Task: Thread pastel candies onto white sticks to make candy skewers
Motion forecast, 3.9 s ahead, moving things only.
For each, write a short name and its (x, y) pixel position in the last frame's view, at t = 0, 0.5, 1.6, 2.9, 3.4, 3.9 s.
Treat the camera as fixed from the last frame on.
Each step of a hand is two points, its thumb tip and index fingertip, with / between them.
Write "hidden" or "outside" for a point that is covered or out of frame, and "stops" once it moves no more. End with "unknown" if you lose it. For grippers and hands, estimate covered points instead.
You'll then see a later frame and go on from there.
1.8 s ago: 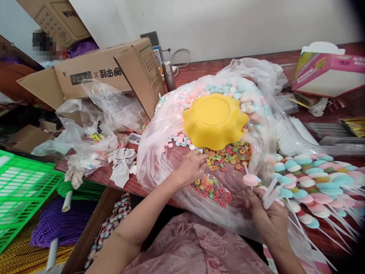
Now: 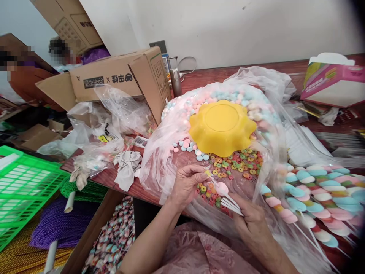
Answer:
bunch of white sticks: (232, 205) (226, 202) (268, 223) hidden hidden (215, 197)
pink marshmallow candy: (222, 189) (218, 189) (254, 204) hidden hidden (206, 184)
yellow candy ring: (208, 174) (203, 175) (247, 198) hidden hidden (199, 181)
left hand: (210, 175)/(205, 173) (206, 178)/(201, 178) (194, 165)/(198, 168) (193, 133)/(195, 137) (197, 154)/(199, 151) (185, 174)/(181, 164)
right hand: (239, 212)/(221, 196) (232, 208)/(218, 199) (257, 219)/(251, 217) unknown

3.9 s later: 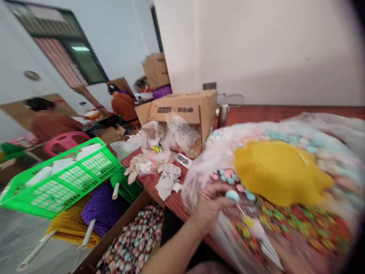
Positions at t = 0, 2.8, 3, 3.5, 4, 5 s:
bunch of white sticks: (270, 251) (278, 259) outside outside outside outside
pink marshmallow candy: (257, 229) (262, 243) (297, 269) outside outside outside
yellow candy ring: (248, 221) hidden (289, 258) outside outside (289, 269)
blue and white marshmallow candy: (232, 196) (258, 230) (282, 245) outside outside (279, 254)
orange candy ring: hidden hidden hidden hidden (270, 215) (273, 234)
left hand: (241, 205)/(233, 194) (260, 241)/(266, 234) (261, 236)/(265, 224) (264, 219)/(264, 225) (272, 216)/(272, 223) (278, 240)/(274, 236)
right hand: (254, 237)/(250, 228) (263, 260)/(255, 263) outside outside outside outside

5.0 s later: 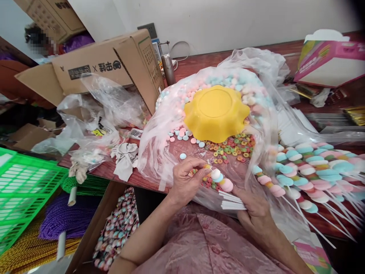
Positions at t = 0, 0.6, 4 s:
bunch of white sticks: (232, 202) (225, 197) hidden
pink marshmallow candy: (227, 185) (215, 185) hidden
yellow candy ring: (222, 182) (211, 182) hidden
blue and white marshmallow candy: (217, 176) (206, 178) hidden
orange candy ring: (208, 167) (199, 174) hidden
left hand: (211, 169)/(209, 168) (198, 179)/(206, 176) (183, 161)/(181, 153)
right hand: (241, 202)/(222, 186) (229, 200)/(212, 189) unknown

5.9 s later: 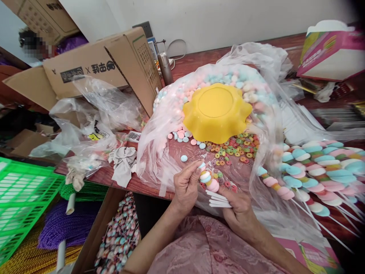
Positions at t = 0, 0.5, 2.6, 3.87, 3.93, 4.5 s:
bunch of white sticks: (219, 200) (213, 204) (276, 201) (226, 195) (224, 196) (217, 196)
pink marshmallow candy: (213, 185) (221, 190) hidden hidden hidden hidden
yellow candy ring: (209, 181) (216, 187) hidden hidden hidden hidden
blue and white marshmallow candy: (205, 177) (211, 185) hidden hidden hidden hidden
orange candy ring: (204, 172) (207, 182) hidden hidden hidden hidden
blue and white marshmallow candy: (202, 166) (204, 179) hidden hidden hidden hidden
left hand: (199, 170)/(203, 162) (209, 172)/(210, 176) (193, 147)/(198, 143) (205, 177)/(201, 172) (204, 177)/(202, 173) (191, 176)/(196, 173)
right hand: (225, 201)/(207, 193) (235, 210)/(219, 204) (251, 208)/(246, 202) (237, 203)/(217, 192) (235, 204)/(216, 194) (215, 202)/(202, 193)

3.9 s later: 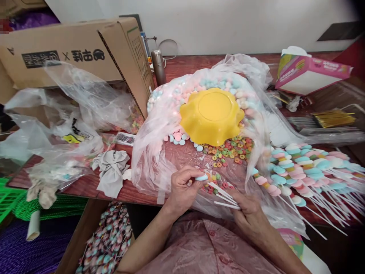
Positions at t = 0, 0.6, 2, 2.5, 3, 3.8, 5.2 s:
bunch of white sticks: (226, 198) (221, 199) hidden hidden hidden (260, 185) (259, 182)
pink and blue marshmallow candy: (201, 177) (199, 175) hidden hidden (260, 169) (246, 176) (246, 175)
left hand: (210, 181)/(207, 177) (196, 180)/(203, 178) unknown
right hand: (237, 205)/(218, 196) (219, 204)/(205, 196) unknown

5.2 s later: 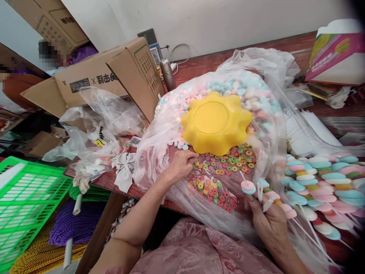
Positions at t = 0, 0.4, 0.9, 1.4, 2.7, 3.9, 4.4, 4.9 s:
bunch of white sticks: (263, 196) (264, 199) (248, 199) (218, 194) (246, 203) (223, 203) (222, 204) (217, 207)
pink and blue marshmallow candy: (248, 187) (248, 188) (234, 190) (213, 188) (242, 193) (221, 194) (221, 196) (217, 198)
yellow candy ring: hidden (198, 167) (203, 169) (197, 181) (235, 189) (215, 190) (215, 191) (211, 194)
blue and white marshmallow candy: hidden hidden hidden hidden (186, 147) (195, 180) (195, 183) (195, 184)
left hand: (193, 160)/(199, 161) (194, 168)/(203, 171) (204, 172)/(200, 162) (197, 184)/(202, 181) (185, 151)/(189, 148) (201, 190)/(197, 177) (201, 188)/(198, 182) (192, 193)/(202, 190)
right hand: (247, 196)/(249, 210) (247, 199)/(247, 209) (240, 203)/(234, 209) (221, 203)/(212, 200) (251, 207)/(239, 198) (240, 212)/(220, 199) (239, 214)/(219, 198) (235, 218)/(219, 210)

